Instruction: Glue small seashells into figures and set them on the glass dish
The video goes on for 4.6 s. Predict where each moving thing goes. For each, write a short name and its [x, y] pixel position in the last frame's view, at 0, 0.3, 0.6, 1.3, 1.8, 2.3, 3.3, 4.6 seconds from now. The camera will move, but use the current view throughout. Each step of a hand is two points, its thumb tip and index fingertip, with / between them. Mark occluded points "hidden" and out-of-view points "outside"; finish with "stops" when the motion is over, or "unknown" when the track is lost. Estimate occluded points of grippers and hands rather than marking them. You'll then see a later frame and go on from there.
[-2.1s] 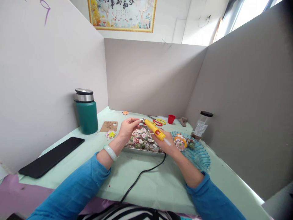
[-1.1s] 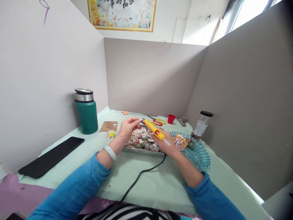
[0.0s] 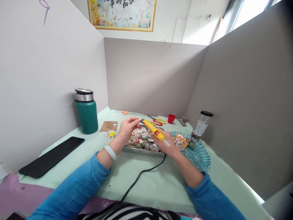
yellow hot glue gun: [154, 130] [154, 130] [155, 129] [154, 130] [153, 131] [152, 132] [151, 133] [150, 135]

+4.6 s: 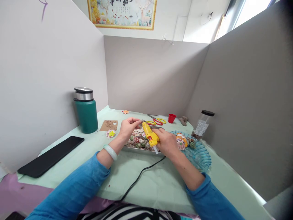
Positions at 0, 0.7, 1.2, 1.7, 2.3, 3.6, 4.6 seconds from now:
yellow hot glue gun: [150, 134] [152, 132] [138, 137] [139, 142] stops
small white seashell: [141, 121] [140, 120] [138, 119] [140, 120] [141, 121] [147, 125] [147, 126]
left hand: [142, 121]/[140, 122] [140, 120]/[138, 120] [138, 118]/[136, 119] [141, 119]/[139, 120] [142, 120]/[140, 120] [146, 126]/[147, 126] [145, 128]/[147, 128]
right hand: [157, 139]/[151, 132] [156, 138]/[153, 132] [140, 141]/[138, 134] [151, 132]/[148, 130] [151, 127]/[151, 126] [148, 130]/[150, 127] [148, 130]/[151, 127]

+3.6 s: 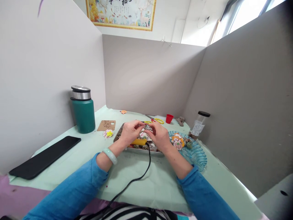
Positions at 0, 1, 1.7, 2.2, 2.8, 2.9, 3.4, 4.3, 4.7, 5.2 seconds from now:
left hand: [144, 126]/[145, 127] [143, 128]/[145, 128] [144, 124]/[143, 117] [148, 128]/[145, 124] [146, 127]/[142, 123] stops
right hand: [146, 130]/[148, 127] [146, 130]/[149, 127] [148, 127]/[151, 124] [150, 124]/[149, 124] [151, 123]/[150, 125] [148, 125]/[148, 126] [147, 126]/[148, 125] [148, 128]/[146, 126] stops

